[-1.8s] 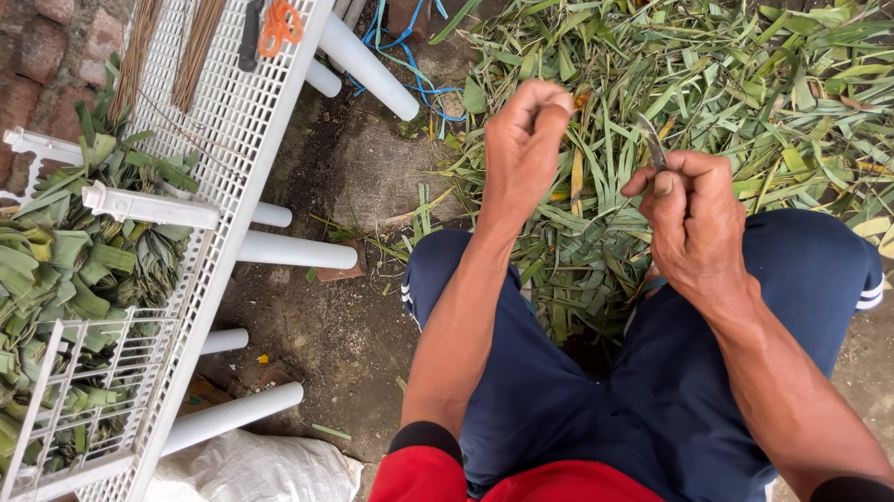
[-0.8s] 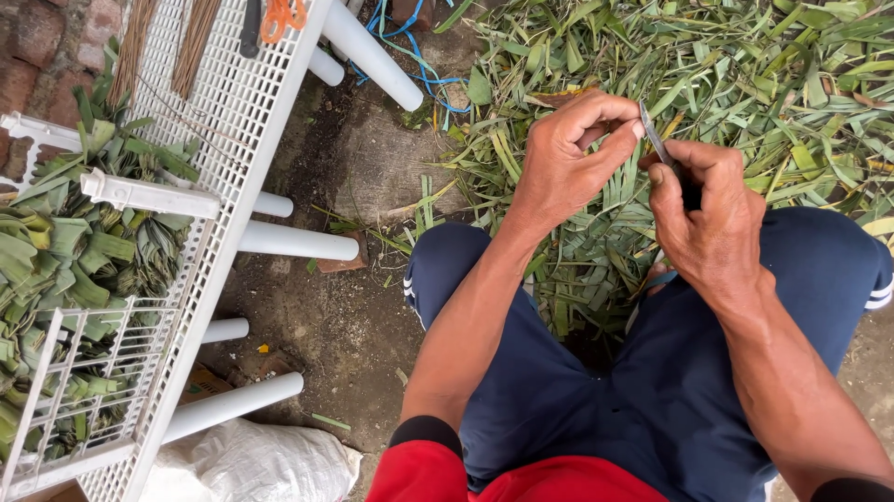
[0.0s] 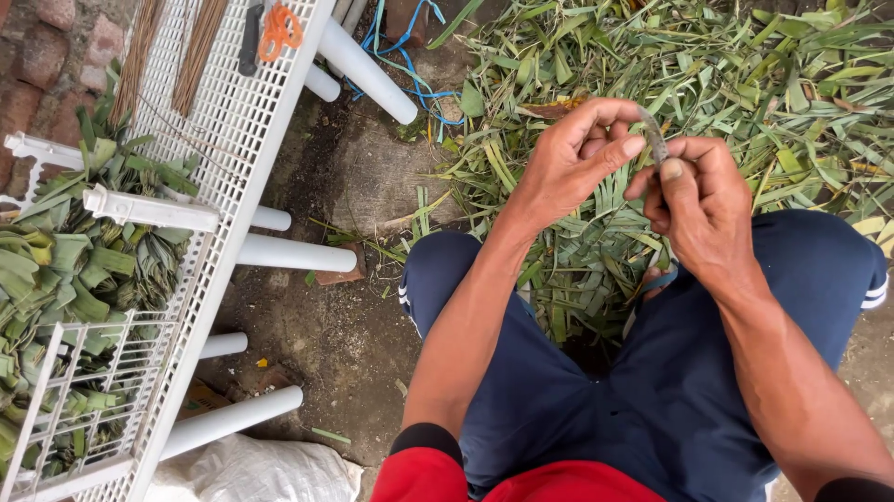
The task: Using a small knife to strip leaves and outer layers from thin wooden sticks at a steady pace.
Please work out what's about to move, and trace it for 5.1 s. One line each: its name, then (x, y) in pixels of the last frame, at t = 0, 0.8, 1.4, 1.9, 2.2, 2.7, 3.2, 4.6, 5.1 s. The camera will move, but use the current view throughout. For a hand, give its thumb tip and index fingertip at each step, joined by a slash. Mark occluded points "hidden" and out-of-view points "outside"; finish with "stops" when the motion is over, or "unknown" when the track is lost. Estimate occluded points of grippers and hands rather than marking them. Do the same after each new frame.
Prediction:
small black-handled knife: (661, 153) (693, 138) (683, 146) (678, 159) (666, 156) (646, 172) (644, 177) stops
thin wooden stick: hidden hidden (625, 156) (619, 161) (593, 156) (554, 143) stops
left hand: (638, 151)/(642, 119) (611, 148)/(613, 98) (615, 163)/(626, 155) (619, 170)/(619, 164) (613, 167)/(619, 160) (614, 178)/(621, 171) (615, 184)/(619, 175) stops
right hand: (669, 166)/(665, 155) (689, 150)/(687, 143) (646, 162)/(653, 156) (638, 174)/(645, 171) (677, 163)/(643, 151) (660, 180)/(654, 175) (658, 188)/(656, 179) (651, 191)/(653, 181) (647, 192)/(651, 180)

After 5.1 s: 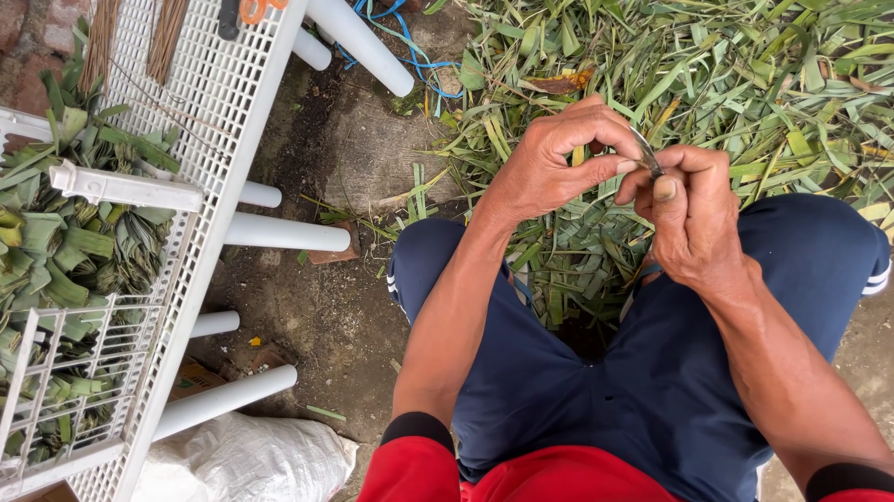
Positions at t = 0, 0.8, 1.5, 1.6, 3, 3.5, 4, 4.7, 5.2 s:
small black-handled knife: (655, 167) (659, 164) (653, 164) (652, 163) (668, 164) (664, 163) (659, 164) (648, 196) (649, 180)
thin wooden stick: (566, 125) (570, 126) (571, 133) (572, 131) (580, 130) (581, 135) (587, 140) (592, 155) (593, 152)
left hand: (628, 172)/(630, 166) (629, 171)/(632, 164) (625, 173)/(627, 167) (625, 171)/(627, 165) (636, 167)/(638, 158) (633, 168)/(632, 163) (631, 167)/(629, 161) (624, 191)/(624, 183) (628, 184)/(626, 182)
right hand: (662, 180)/(667, 166) (664, 174)/(665, 166) (658, 170)/(670, 162) (658, 169)/(669, 159) (667, 183)/(683, 135) (665, 178)/(669, 138) (656, 182)/(660, 154) (648, 203)/(642, 178) (648, 191)/(661, 156)

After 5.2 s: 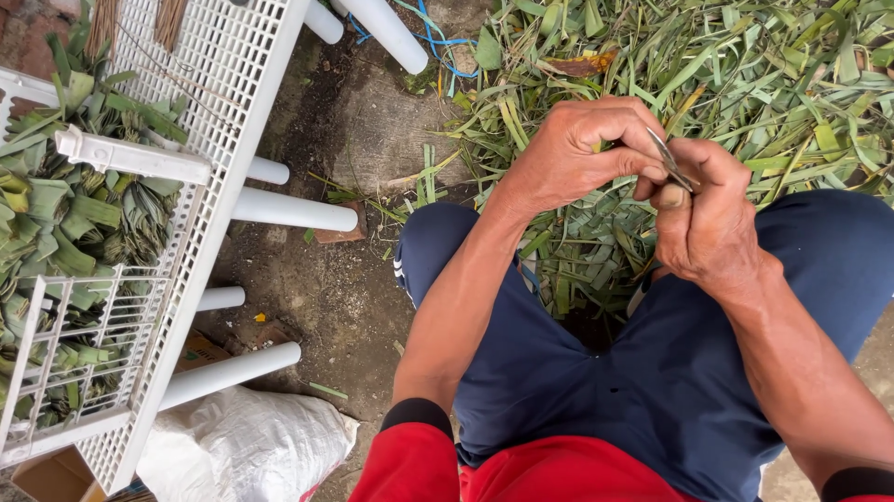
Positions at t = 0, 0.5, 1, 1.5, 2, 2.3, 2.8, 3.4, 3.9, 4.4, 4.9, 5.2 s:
small black-handled knife: (675, 170) (701, 162) (682, 159) (665, 153) (682, 154) (669, 154) (687, 150) (673, 150) (673, 150) (666, 148) (683, 141) (674, 145)
thin wooden stick: (622, 137) (641, 145) (651, 144) (658, 145) (677, 147) (686, 156) (708, 145) (701, 152) (702, 157) (711, 161) (723, 136) (728, 138)
left hand: (656, 173)/(654, 170) (654, 159)/(654, 150) (638, 159)/(648, 139) (639, 150)/(638, 145) (649, 143)/(645, 135) (655, 154)/(649, 148) (652, 140)/(653, 136) (648, 141)/(645, 136) (651, 145)/(652, 137) (656, 148)/(648, 146) (655, 138)/(651, 135) (658, 140)/(659, 136)
right hand: (673, 181)/(690, 145) (701, 177)/(724, 135) (688, 179)/(707, 124) (676, 172)/(688, 116) (683, 170)/(695, 122) (672, 172)/(679, 122) (686, 167)/(699, 116) (673, 169)/(676, 126) (674, 170)/(685, 126) (664, 170)/(680, 127) (682, 164)/(694, 117) (674, 163)/(683, 120)

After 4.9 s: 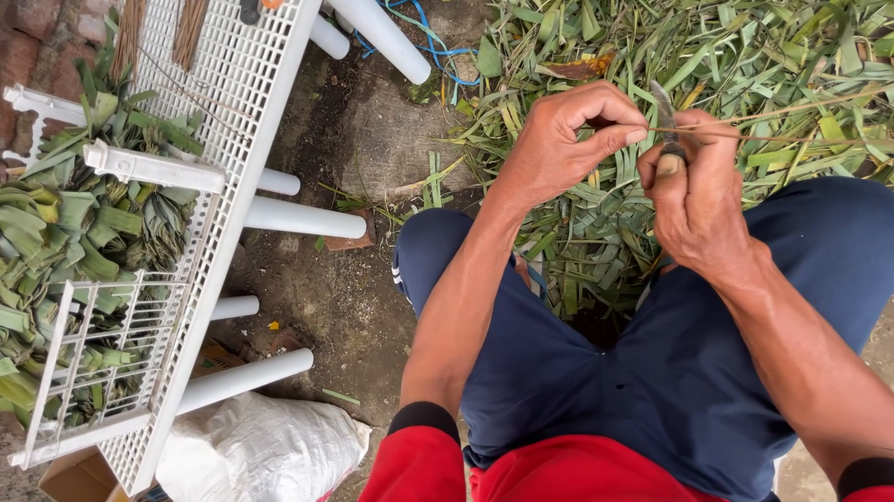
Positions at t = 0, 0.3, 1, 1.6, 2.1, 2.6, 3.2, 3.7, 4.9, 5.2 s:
small black-handled knife: (670, 139) (662, 144) (652, 143) (657, 143) (712, 142) (697, 150) (664, 165) (669, 166) (687, 91) (669, 95)
thin wooden stick: (705, 131) (710, 134) (700, 131) (676, 135) (628, 147) (609, 134) (573, 121) (564, 126) (522, 236) (248, 148)
left hand: (641, 137)/(636, 134) (643, 139)/(644, 135) (633, 139)/(633, 133) (637, 137)/(638, 133) (590, 140)/(593, 138) (539, 102)/(501, 54) (537, 89)/(539, 70) (535, 91)/(531, 64) (518, 179)/(521, 161) (190, 102)/(200, 112)
right hand: (671, 161)/(678, 115) (664, 161)/(668, 118) (657, 161)/(657, 121) (660, 162)/(663, 117) (730, 123)/(686, 148) (666, 173)/(659, 167) (642, 194)/(630, 186) (644, 192)/(633, 188) (680, 46)/(652, 56) (649, 71)/(638, 70)

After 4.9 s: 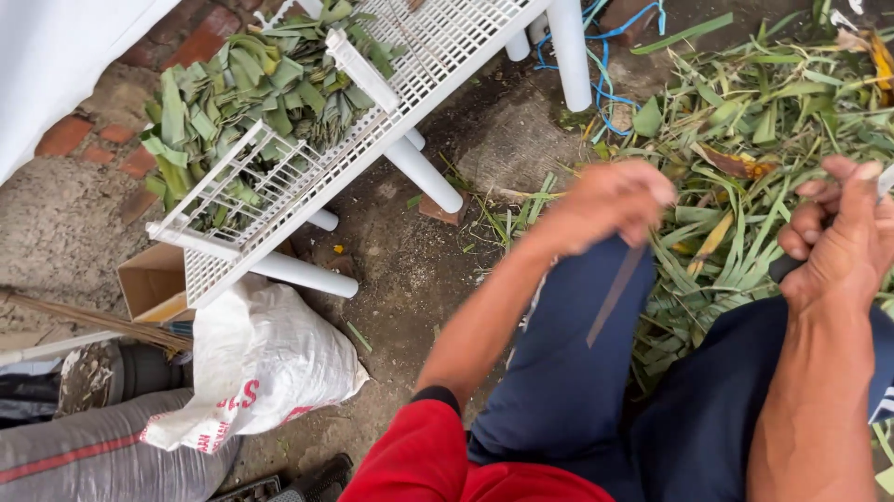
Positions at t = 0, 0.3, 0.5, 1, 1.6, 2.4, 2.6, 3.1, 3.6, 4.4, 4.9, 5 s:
small black-handled knife: (859, 209) (837, 206) (833, 200) (792, 179) (794, 175) (823, 210) (858, 206) (878, 226) (808, 226) (760, 267) (782, 233) (790, 240)
thin wooden stick: (631, 258) (424, 77) (414, 43) hidden hidden hidden hidden hidden hidden hidden hidden hidden
thin wooden stick: hidden hidden hidden hidden outside outside outside outside (664, 92) (577, 163) (591, 178) (601, 149)
left hand: (658, 207)/(670, 193) (406, 17)/(408, 30) (395, 23)/(393, 31) (418, 19)/(419, 20) (415, 21)/(408, 13) outside (526, 1)/(525, 3) (652, 34)/(654, 27) (707, 192)/(712, 177) (712, 228)/(708, 229) (714, 204)/(716, 222) (718, 193)/(722, 212)
right hand: (879, 165)/(840, 165) (828, 176)/(818, 171) (814, 180)/(807, 174) (768, 162)/(755, 161) (767, 160)/(756, 158) (811, 197)/(792, 192) (850, 191)/(827, 187) (846, 212)/(825, 214) (742, 228)/(740, 214) (735, 245)/(739, 245) (762, 224)/(757, 229) (761, 228)/(758, 230)

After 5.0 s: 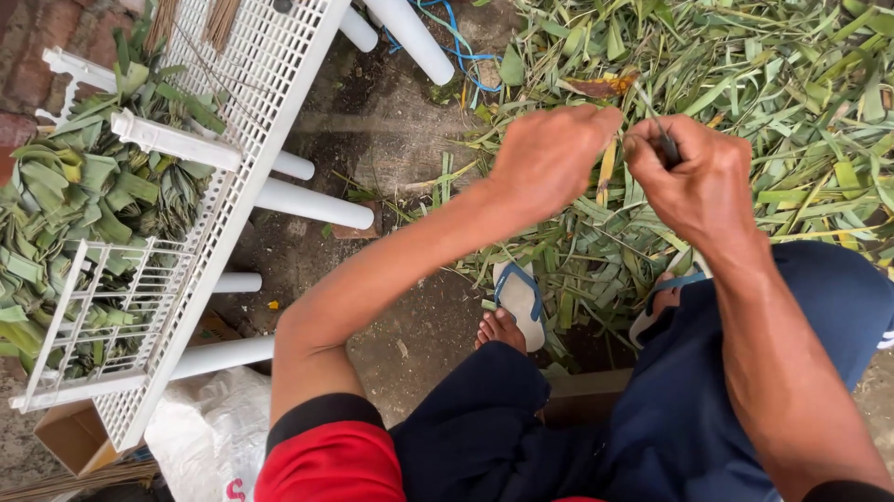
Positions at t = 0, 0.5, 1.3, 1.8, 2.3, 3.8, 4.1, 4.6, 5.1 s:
small black-handled knife: (665, 144) (662, 155) (760, 85) (743, 117) (745, 147) (584, 150) (570, 147) stops
thin wooden stick: (461, 124) (464, 109) (443, 46) (539, 65) (604, 123) (499, 90) (477, 89) stops
left hand: (584, 125)/(595, 140) (589, 147)/(592, 163) (634, 127)/(647, 125) (664, 115)/(678, 115) (661, 153)/(674, 153) (549, 137)/(558, 133) (529, 128)/(538, 128) (526, 130)/(534, 128) (534, 133)/(542, 131)
right hand: (637, 141)/(634, 145) (624, 163)/(622, 160) (756, 92)/(736, 87) (801, 93)/(704, 103) (701, 151)/(716, 139) (586, 167)/(588, 144) (568, 166)/(573, 145) stops

